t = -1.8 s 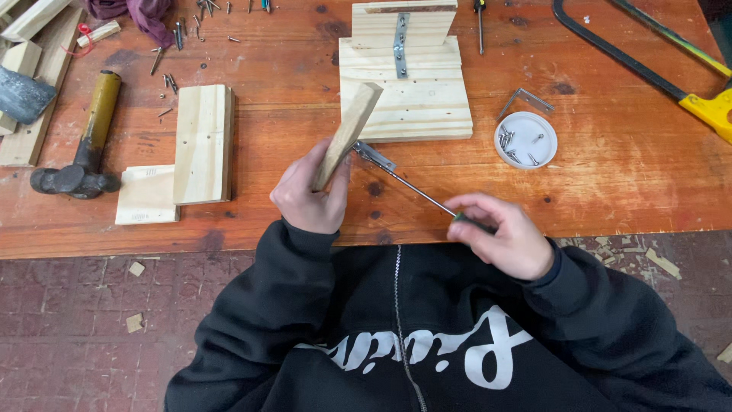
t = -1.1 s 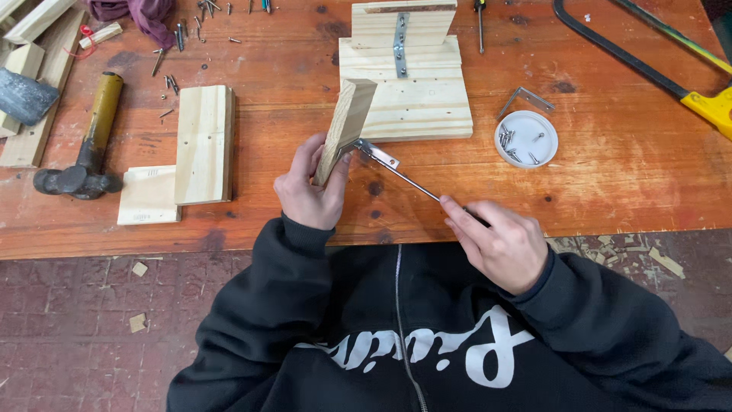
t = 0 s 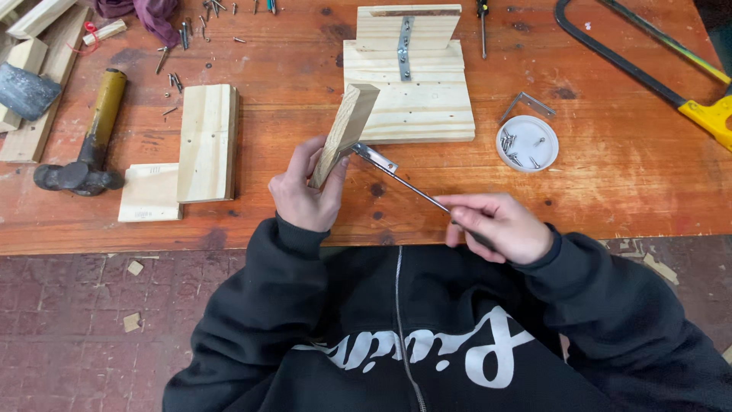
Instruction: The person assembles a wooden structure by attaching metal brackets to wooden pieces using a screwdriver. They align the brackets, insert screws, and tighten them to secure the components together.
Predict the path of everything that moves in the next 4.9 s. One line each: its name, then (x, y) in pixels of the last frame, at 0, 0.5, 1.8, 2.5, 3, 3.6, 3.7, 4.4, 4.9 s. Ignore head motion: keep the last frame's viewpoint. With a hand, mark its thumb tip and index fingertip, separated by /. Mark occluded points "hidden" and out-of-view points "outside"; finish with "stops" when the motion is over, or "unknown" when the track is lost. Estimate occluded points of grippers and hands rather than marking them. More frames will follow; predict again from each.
small wooden board with metal bracket: (345, 135) (351, 139) (351, 139) (297, 147) (276, 149) (291, 148) (296, 150) (320, 143) (351, 136)
screwdriver with black and green handle: (438, 205) (440, 213) (444, 207) (399, 202) (386, 196) (397, 200) (398, 200) (411, 198) (432, 206)
left hand: (344, 160)/(331, 143) (349, 163)/(338, 147) (351, 163)/(339, 145) (302, 175)/(288, 154) (283, 177)/(265, 160) (297, 178)/(279, 160) (299, 180)/(285, 161) (322, 173)/(308, 153) (346, 166)/(337, 145)
right hand: (457, 213)/(436, 202) (446, 227)/(435, 213) (459, 229)/(453, 190) (422, 217)/(405, 205) (412, 215)/(390, 198) (413, 219)/(398, 196) (417, 220)/(401, 198) (431, 219)/(414, 196) (449, 222)/(429, 202)

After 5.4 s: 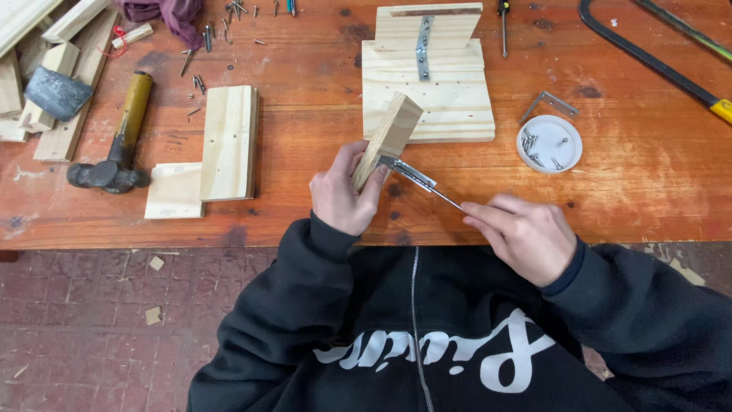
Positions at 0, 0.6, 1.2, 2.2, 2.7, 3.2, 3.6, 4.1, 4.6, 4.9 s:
small wooden board with metal bracket: (387, 141) (394, 145) (373, 140) (377, 139) (379, 139) (402, 157) (416, 169) (442, 180) stops
screwdriver with black and green handle: (460, 207) (478, 215) (475, 207) (461, 211) (479, 217) (531, 148) (513, 143) stops
left hand: (383, 168)/(372, 147) (392, 171)/(380, 151) (367, 166)/(356, 147) (373, 166)/(363, 149) (373, 162)/(363, 143) (398, 173)/(387, 150) (409, 183)/(400, 160) (433, 192)/(424, 171) stops
right hand: (470, 220)/(463, 211) (497, 251)/(497, 224) (491, 228)/(481, 208) (475, 237)/(466, 220) (495, 226)/(472, 210) (529, 175)/(536, 163) (508, 170)/(515, 157) (557, 154)/(558, 145) (539, 143)/(539, 139) (503, 154)/(502, 153)

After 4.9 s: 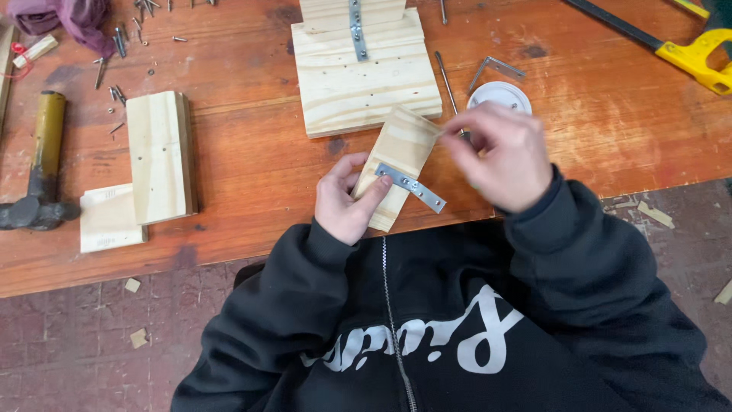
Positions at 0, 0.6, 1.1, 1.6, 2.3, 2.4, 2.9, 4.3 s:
small wooden board with metal bracket: (396, 166) (391, 154) (391, 154) (390, 154) (382, 157) (360, 150) (312, 138) (315, 134)
screwdriver with black and green handle: (454, 110) (454, 110) (454, 110) (454, 110) (454, 110) (457, 123) (475, 126) (416, 193)
small metal screw: (439, 134) (379, 171) (379, 170) (381, 172) (370, 166) (349, 160) (312, 156) (316, 157)
left hand: (389, 179)/(378, 159) (386, 180)/(377, 157) (383, 183)/(376, 158) (384, 182)/(376, 157) (373, 177)/(363, 154) (356, 171)/(342, 147) (309, 167)/(294, 148) (314, 165)/(295, 147)
right hand: (446, 134)/(445, 134) (389, 175)/(383, 177) (388, 181)/(384, 181) (385, 178)/(384, 170) (411, 158)/(426, 147) (449, 147)/(460, 139) (475, 151)/(481, 124) (444, 201)/(435, 191)

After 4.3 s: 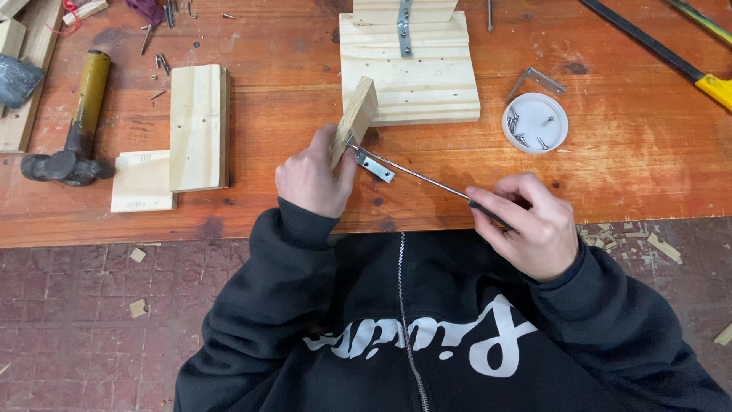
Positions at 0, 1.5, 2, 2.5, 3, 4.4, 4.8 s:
right hand: (476, 203)/(470, 191) (471, 199)/(477, 190) (469, 198)/(474, 187) (470, 201)/(474, 189) (465, 204)/(458, 190) (459, 209)/(456, 189) (464, 208)/(447, 195)

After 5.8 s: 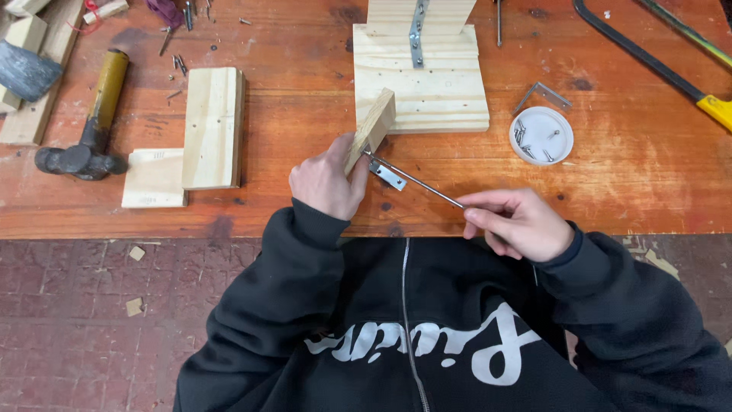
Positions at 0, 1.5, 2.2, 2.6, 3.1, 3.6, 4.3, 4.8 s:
small wooden board with metal bracket: (372, 130) (375, 129) (376, 129) (374, 129) (375, 132) (404, 155) (409, 158) (411, 177)
screwdriver with black and green handle: (454, 203) (459, 202) (457, 197) (464, 196) (525, 175) (507, 105) stops
small metal screw: (367, 152) (370, 152) (371, 154) (371, 151) (367, 152) (392, 167) (398, 171) (410, 185)
left hand: (364, 159)/(352, 140) (367, 162)/(354, 146) (369, 162)/(356, 148) (369, 161)/(356, 146) (365, 157)/(357, 139) (395, 177)/(389, 153) (399, 181)/(395, 160) (407, 192)/(405, 169)
right hand: (472, 213)/(456, 201) (478, 217)/(465, 200) (470, 215)/(463, 199) (481, 202)/(464, 191) (541, 194)/(525, 172) (508, 132)/(512, 117) (482, 137)/(495, 117) (417, 194)/(409, 145)

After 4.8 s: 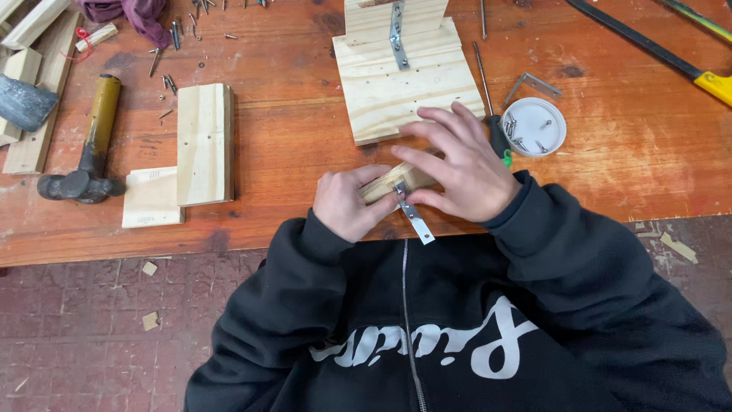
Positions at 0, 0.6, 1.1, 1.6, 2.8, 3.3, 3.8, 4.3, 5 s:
small wooden board with metal bracket: (399, 181) (389, 191) (442, 140) (454, 144) (457, 120) (444, 124) stops
wooden base with bracketed upright board: (406, 70) (406, 70) (407, 68) (402, 76) (385, 144) stops
left hand: (396, 196)/(393, 173) (385, 174)/(383, 148) (374, 115)/(359, 92) (404, 145)/(367, 105) (466, 232)/(423, 179) (469, 232)/(421, 160) stops
right hand: (407, 197)/(393, 150) (409, 195)/(399, 161) (454, 158)/(456, 135) (468, 165)/(473, 145) (467, 115)/(458, 91) (441, 120)/(440, 95) (444, 118)/(444, 94) (442, 118)/(438, 90) (441, 120)/(437, 90)

